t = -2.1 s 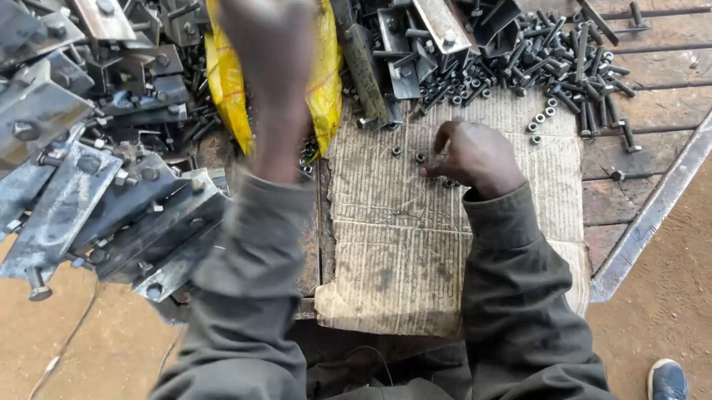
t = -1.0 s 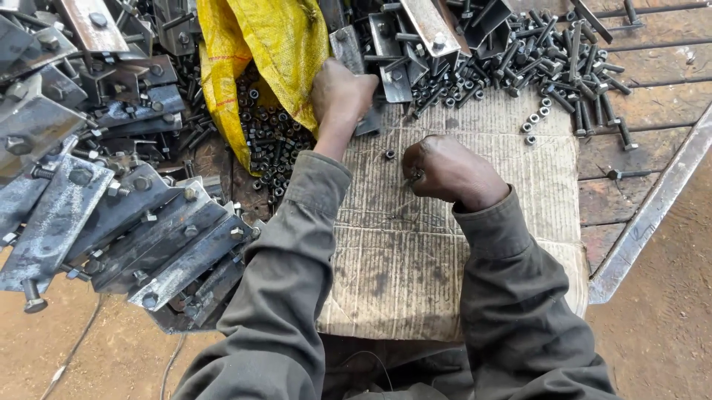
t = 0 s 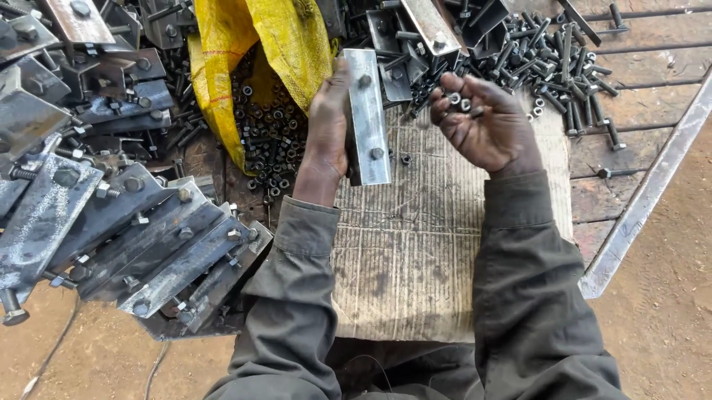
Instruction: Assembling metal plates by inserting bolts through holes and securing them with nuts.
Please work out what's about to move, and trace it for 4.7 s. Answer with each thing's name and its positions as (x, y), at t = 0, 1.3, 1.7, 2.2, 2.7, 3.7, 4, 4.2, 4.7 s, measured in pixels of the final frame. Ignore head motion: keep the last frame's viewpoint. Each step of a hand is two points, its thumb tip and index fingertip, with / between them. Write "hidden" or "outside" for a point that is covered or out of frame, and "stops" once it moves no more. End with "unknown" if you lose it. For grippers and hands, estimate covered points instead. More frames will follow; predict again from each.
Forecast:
steel angle bracket with bolts: (366, 117) (388, 154) (392, 157) (389, 154) (385, 153) (374, 146) (357, 137) stops
steel hex nut: (454, 99) (430, 100) (425, 100) (421, 92) (414, 96) (396, 88) (378, 74) (376, 73) (371, 75)
steel hex nut: hidden hidden hidden hidden hidden hidden (428, 99) (418, 100) (407, 107)
left hand: (338, 66)/(360, 67) (372, 76)/(408, 83) (379, 81)/(402, 90) (372, 74)/(407, 96) (369, 76)/(382, 86) (349, 64)/(384, 88) (360, 78)/(376, 83) (367, 85)/(379, 86) (363, 86)/(377, 88)
right hand: (469, 83)/(449, 79) (423, 98)/(426, 88) (424, 92)/(425, 102) (436, 82)/(419, 82) (428, 89)/(414, 105) (446, 87)/(433, 91) (428, 106)/(417, 92) (417, 102)/(407, 94) (400, 109)/(395, 112)

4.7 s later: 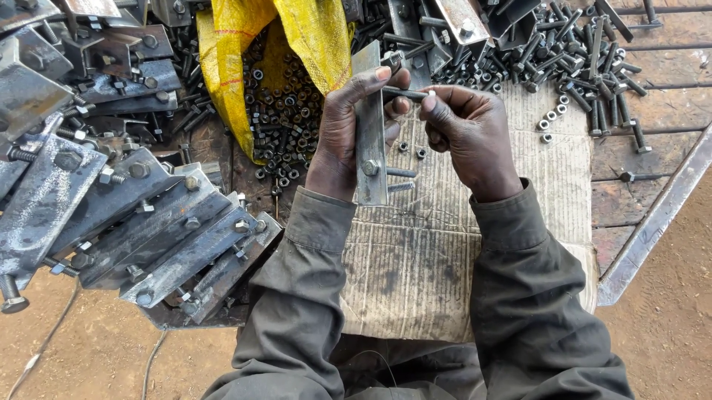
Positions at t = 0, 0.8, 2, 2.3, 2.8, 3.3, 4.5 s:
steel angle bracket with bolts: (370, 124) (366, 120) (367, 120) (367, 121) (382, 123) (399, 100) (373, 90)
steel hex nut: (393, 61) (368, 57) (368, 57) (368, 58) hidden hidden (331, 25)
steel hex nut: (429, 98) (420, 91) (413, 92) (411, 93) hidden hidden (387, 38)
left hand: (385, 73)/(397, 75) (367, 68)/(372, 67) (367, 67)/(370, 67) (367, 68)/(370, 69) (391, 67)/(388, 71) (437, 87)/(431, 101) (406, 105)/(387, 70)
right hand: (423, 99)/(416, 102) (444, 80)/(423, 94) (436, 85)/(413, 97) (435, 85)/(413, 97) (407, 112)/(408, 137) (442, 97)/(430, 104) (430, 99)/(448, 109)

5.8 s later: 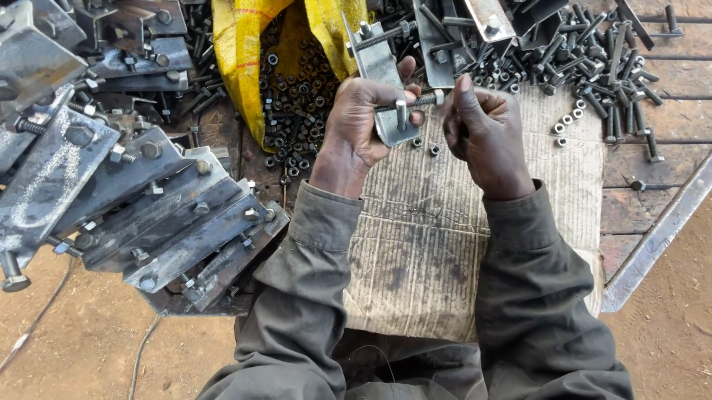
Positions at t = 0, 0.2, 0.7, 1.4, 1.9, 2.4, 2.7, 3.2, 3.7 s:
steel angle bracket with bolts: (380, 82) (380, 82) (377, 84) (389, 65) (378, 67) (373, 64) (370, 66) stops
steel hex nut: (438, 98) (435, 100) (428, 101) (420, 111) hidden hidden hidden hidden hidden
steel hex nut: hidden hidden hidden hidden (454, 134) (441, 126) (433, 121) (419, 111) (415, 115)
left hand: (409, 101)/(391, 77) (407, 101)/(391, 70) (407, 101)/(387, 72) (422, 88)/(405, 57) (416, 71)/(390, 58) (376, 45)/(377, 48) (368, 47)/(368, 42) stops
right hand: (463, 79)/(436, 109) (461, 82)/(433, 107) (453, 85)/(435, 120) (423, 112)/(433, 111) (450, 112)/(446, 97) (474, 91)/(456, 81) (429, 110)/(420, 79) (412, 113)/(414, 105) (434, 100)/(415, 99)

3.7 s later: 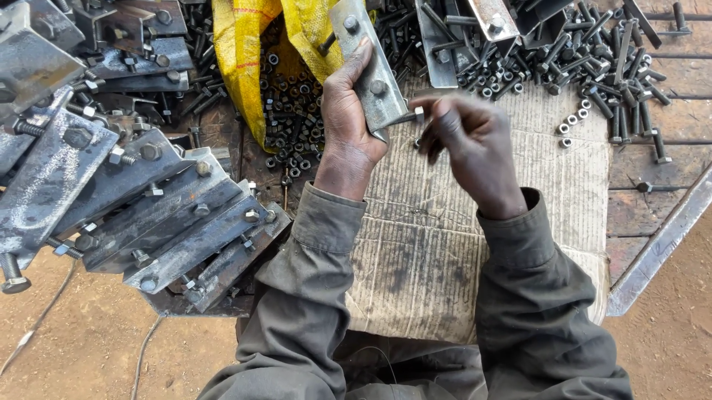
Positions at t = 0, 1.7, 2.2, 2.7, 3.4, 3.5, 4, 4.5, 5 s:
steel angle bracket with bolts: (491, 14) (491, 14) (491, 14) outside outside outside (484, 86) (450, 97) (434, 119)
right hand: (439, 99)/(420, 98) (422, 106)/(415, 135) (458, 98)/(461, 117) (413, 144)/(418, 134) (494, 91)/(483, 76) (495, 92)/(484, 80) (462, 106)/(477, 104) (516, 81)/(515, 82) (457, 109)/(460, 102)

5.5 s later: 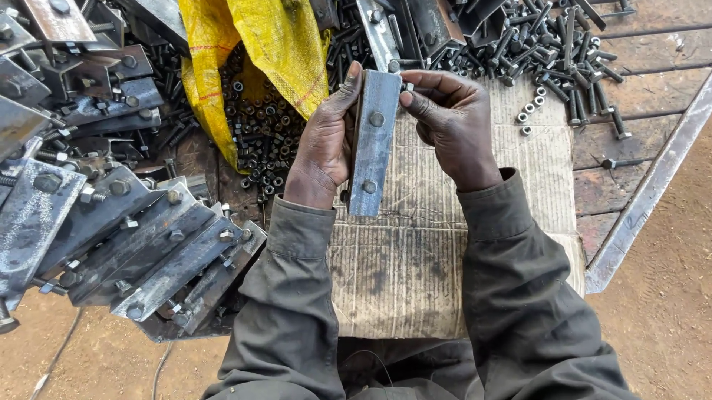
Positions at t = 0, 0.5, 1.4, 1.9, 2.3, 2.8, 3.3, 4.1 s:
steel angle bracket with bolts: (374, 143) (373, 147) (361, 141) (357, 141) (360, 143) (352, 138) (342, 130) (333, 138)
steel hex nut: (408, 88) (414, 92) (394, 89) (389, 88) (390, 90) (377, 81) (365, 73) (358, 63)
left hand: (356, 67)/(386, 81) (363, 69)/(390, 86) (351, 66)/(369, 84) (346, 66)/(365, 87) (349, 67)/(369, 87) (332, 61)/(369, 88) (360, 85)/(366, 87) (328, 58)/(365, 79)
right hand: (399, 98)/(399, 80) (440, 70)/(416, 110) (413, 78)/(396, 81) (404, 86)/(390, 87) (407, 84)/(396, 104) (434, 87)/(426, 78) (418, 90)/(405, 86) (392, 100)/(396, 112)

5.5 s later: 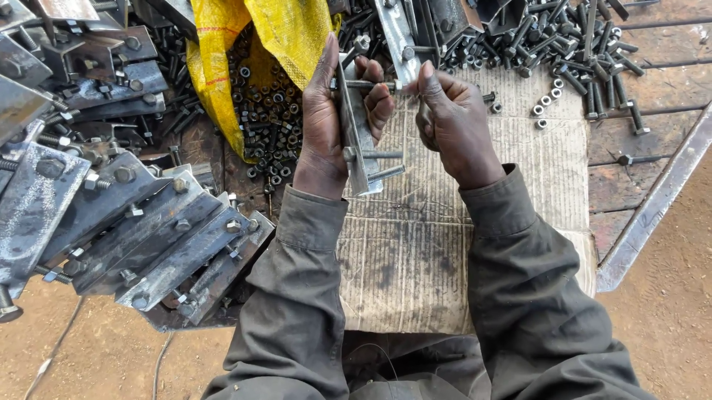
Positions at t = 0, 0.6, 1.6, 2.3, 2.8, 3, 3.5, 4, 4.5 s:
steel angle bracket with bolts: (356, 122) (359, 122) (376, 92) (361, 80) (364, 77) (353, 74) (350, 73) (350, 58) (344, 59)
steel hex nut: (397, 87) (392, 88) hidden (384, 40) (391, 37) (375, 26) (377, 28) hidden hidden
steel hex nut: hidden hidden (485, 71) (419, 85) (424, 90) (414, 83) (401, 88) hidden hidden
steel hex nut: hidden hidden hidden hidden hidden hidden hidden (444, 110) (406, 104)
left hand: (331, 41)/(366, 62) (334, 41)/(366, 66) (403, 103)/(395, 98) (394, 96)/(360, 79) (394, 96)/(378, 76) (385, 89)/(378, 68) (383, 90)/(379, 62) (374, 65)/(351, 49) (365, 70)/(350, 58)
right hand: (421, 73)/(403, 100) (418, 79)/(410, 121) (473, 89)/(472, 58) (420, 88)/(412, 83) (445, 61)/(431, 92) (443, 67)/(426, 104) (435, 70)/(415, 90) (449, 97)/(442, 70) (396, 110)/(402, 102)

